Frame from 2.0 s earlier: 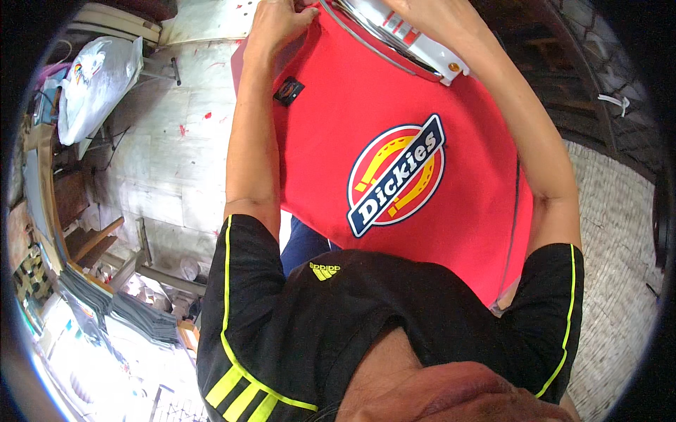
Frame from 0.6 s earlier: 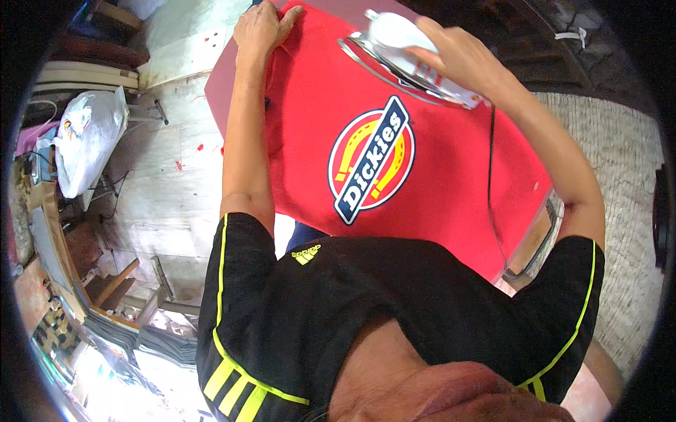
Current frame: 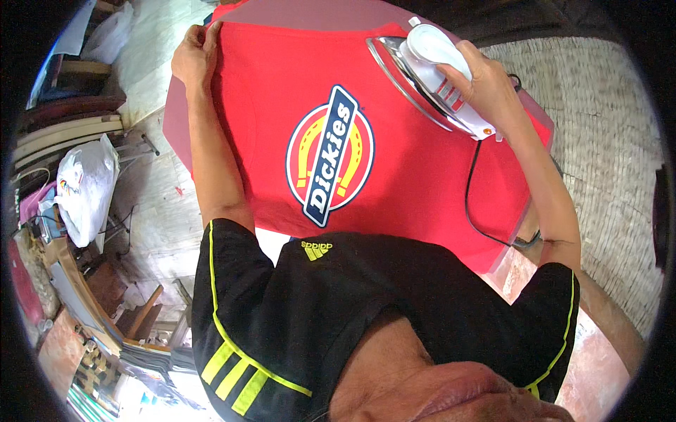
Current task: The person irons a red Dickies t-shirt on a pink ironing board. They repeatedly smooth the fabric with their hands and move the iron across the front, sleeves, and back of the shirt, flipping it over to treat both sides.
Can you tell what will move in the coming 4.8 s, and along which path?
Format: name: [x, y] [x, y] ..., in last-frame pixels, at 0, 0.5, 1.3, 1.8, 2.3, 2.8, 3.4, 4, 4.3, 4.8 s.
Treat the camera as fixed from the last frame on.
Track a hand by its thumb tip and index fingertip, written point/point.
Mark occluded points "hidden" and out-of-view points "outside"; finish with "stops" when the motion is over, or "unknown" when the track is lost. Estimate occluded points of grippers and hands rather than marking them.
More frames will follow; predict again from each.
red sleeveless Dickies shirt: [375, 148] [376, 148] [381, 141] [382, 143] [380, 141] [376, 139] [386, 142] [393, 142] [391, 146] [372, 143]
white clothes iron: [435, 84] [465, 93] [302, 43] [273, 38] [271, 39] [272, 37] [255, 57] [268, 76] [249, 82] [520, 96]
left hand: [220, 23]/[207, 35] [220, 24]/[207, 35] [208, 27]/[203, 37] [201, 58]/[199, 58] [198, 57]/[197, 62] [194, 59]/[193, 73] [209, 158]/[201, 172] [203, 171]/[207, 185] [201, 167]/[186, 174] [279, 44]/[257, 25]
right hand: [442, 71]/[456, 60] [468, 68]/[480, 67] [269, 21]/outside [213, 20]/outside [212, 23]/[233, 2] [238, 18]/[260, 2] [212, 51]/[224, 24] [229, 69]/[232, 45] [200, 73]/[209, 46] [520, 71]/[528, 62]

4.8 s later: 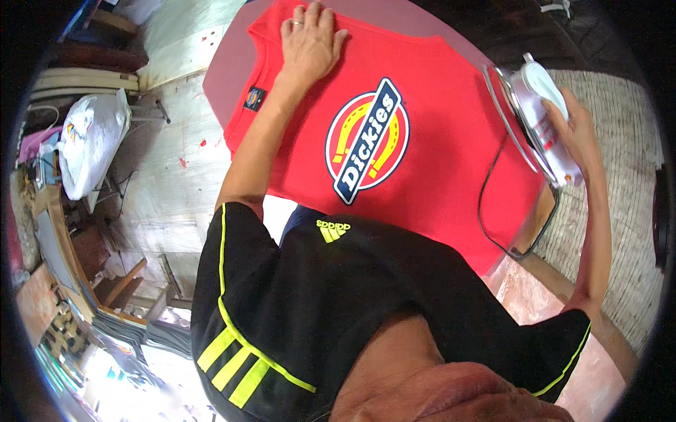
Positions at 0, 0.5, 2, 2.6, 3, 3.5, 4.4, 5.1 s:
red sleeveless Dickies shirt: [396, 142] [387, 153] [381, 136] stops
white clothes iron: [537, 121] [448, 93] [453, 173] [457, 163] [452, 184] [509, 162] [466, 244] [418, 196]
left hand: [342, 31]/[328, 8] [326, 21]/outside [338, 32]/[322, 1] [419, 108]/[421, 77] [421, 120]/[427, 86] [452, 219]/[469, 190] [408, 184]/[414, 152] [379, 176]/[377, 140]
right hand: [541, 101]/[547, 96] [459, 87]/[472, 77] [464, 161]/[472, 158] [473, 141]/[478, 144] [475, 175]/[469, 186] [540, 124]/[538, 115] [480, 245]/[481, 238] [431, 182]/[436, 176]

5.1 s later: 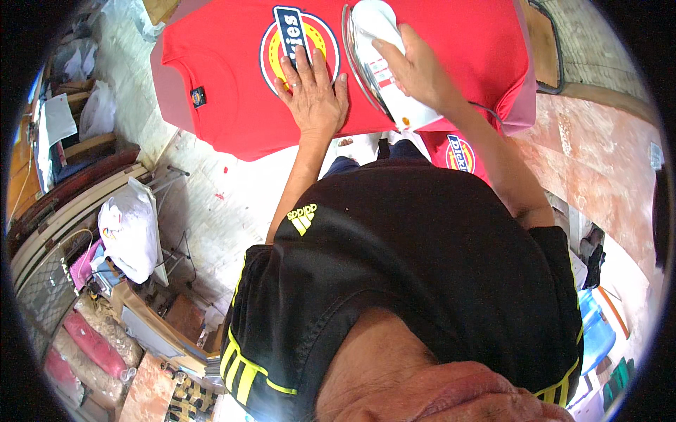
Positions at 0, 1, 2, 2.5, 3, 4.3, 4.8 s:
red sleeveless Dickies shirt: [343, 58] [343, 58] [343, 58] [352, 56] [350, 59] [328, 87] outside
white clothes iron: [386, 65] [554, 70] [553, 56] stops
left hand: [345, 78]/[316, 51] [326, 87]/[300, 59] [326, 85]/[299, 57] [334, 82]/[312, 54] [453, 150]/[463, 132] [236, 340]/[260, 304] unknown
right hand: [374, 40]/[383, 36] [563, 45]/[563, 53] [545, 95]/[553, 93] [511, 128]/[515, 119] [499, 135]/[509, 129] outside unknown

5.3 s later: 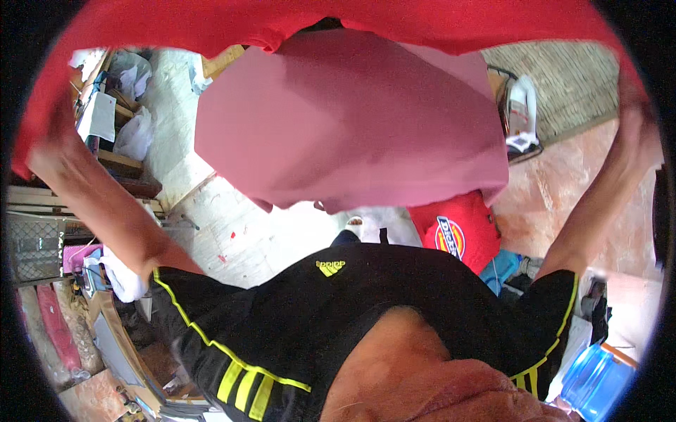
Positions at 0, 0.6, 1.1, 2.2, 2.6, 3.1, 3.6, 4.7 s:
red sleeveless Dickies shirt: [291, 95] [365, 190] [358, 145] [356, 152] [363, 141] [373, 133] [367, 146] [366, 137]

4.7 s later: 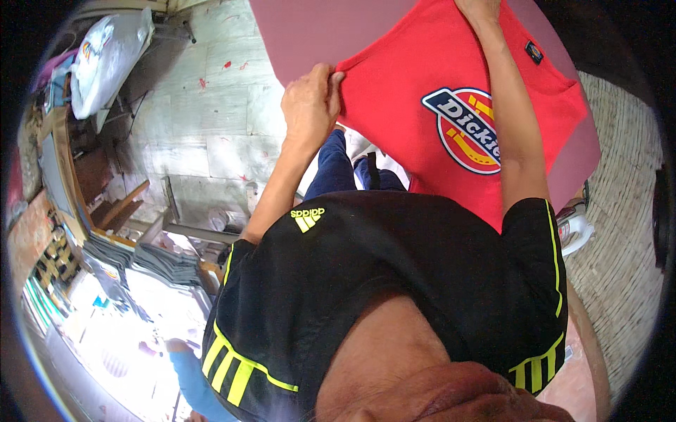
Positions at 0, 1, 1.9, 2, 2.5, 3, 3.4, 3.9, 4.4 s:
red sleeveless Dickies shirt: [459, 132] [465, 124] [463, 126] [465, 127] [488, 136] stops
left hand: [342, 81]/[330, 81] [334, 111]/[321, 104] [477, 9]/outside [479, 9]/outside [471, 3]/outside [487, 14]/outside [488, 17]/outside unknown
right hand: outside [334, 58]/[343, 47] [552, 88]/[566, 84] [547, 95]/[564, 89] [535, 226]/[541, 209] outside outside [502, 395]/[522, 381] [521, 400]/[539, 391]

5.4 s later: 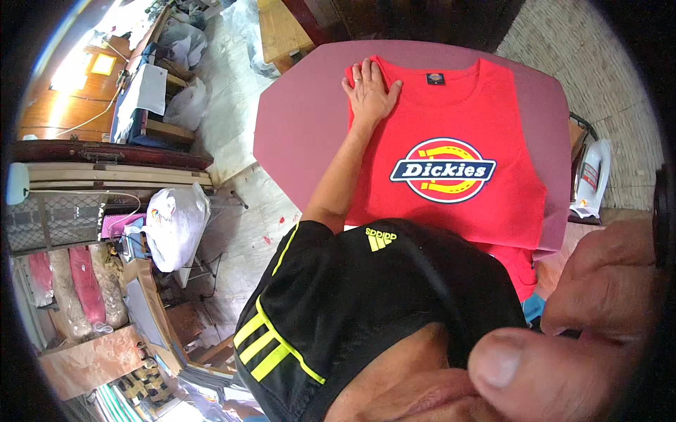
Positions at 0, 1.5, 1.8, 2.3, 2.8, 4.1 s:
red sleeveless Dickies shirt: [444, 169] [429, 159] [410, 157] [414, 165] [409, 159] [423, 175]
left hand: [401, 83]/[372, 61] [368, 64]/[359, 61] [360, 63]/[352, 65] [340, 189]/[335, 184] [344, 193]/[345, 190] [336, 185]/[330, 186]
right hand: [532, 315]/[528, 290] [448, 80]/[447, 64] [369, 91]/[362, 79] [364, 63]/[358, 56] [370, 66]/[358, 70] [428, 100]/[441, 96]

